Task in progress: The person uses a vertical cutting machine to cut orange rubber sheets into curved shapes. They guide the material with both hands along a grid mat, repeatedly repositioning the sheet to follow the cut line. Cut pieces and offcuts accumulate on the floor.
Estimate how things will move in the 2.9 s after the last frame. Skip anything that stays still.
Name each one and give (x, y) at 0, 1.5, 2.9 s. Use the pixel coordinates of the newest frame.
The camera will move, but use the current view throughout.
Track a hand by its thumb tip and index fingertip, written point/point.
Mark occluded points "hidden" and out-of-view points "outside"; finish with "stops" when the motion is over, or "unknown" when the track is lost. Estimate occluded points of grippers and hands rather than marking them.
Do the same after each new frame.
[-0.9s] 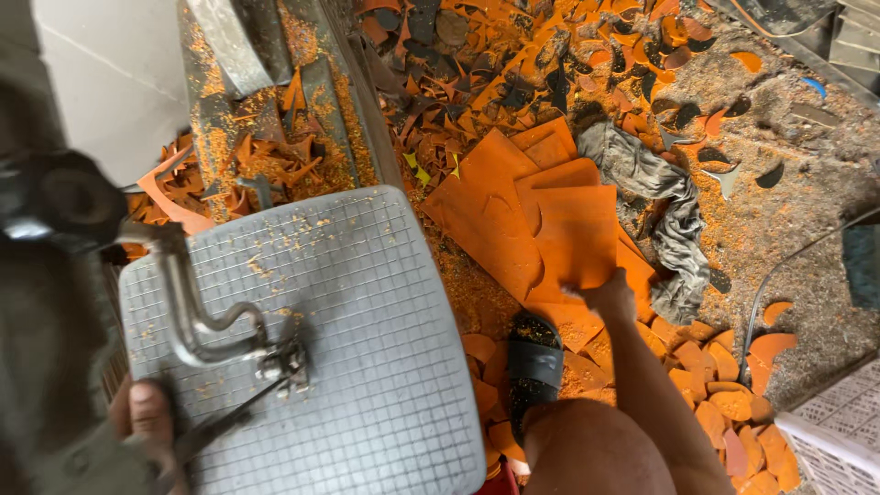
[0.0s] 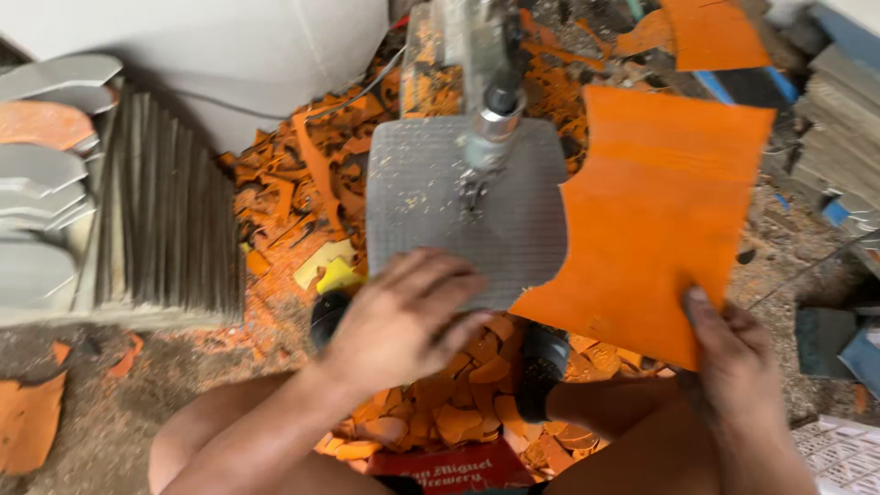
orange rubber sheet: (655, 223) (532, 241) (506, 259)
left hand: (475, 310)/(469, 279) (562, 354)/(515, 294) (470, 328)/(471, 291)
right hand: (698, 295)/(677, 292) (516, 262)/(508, 181) (498, 246)/(516, 185)

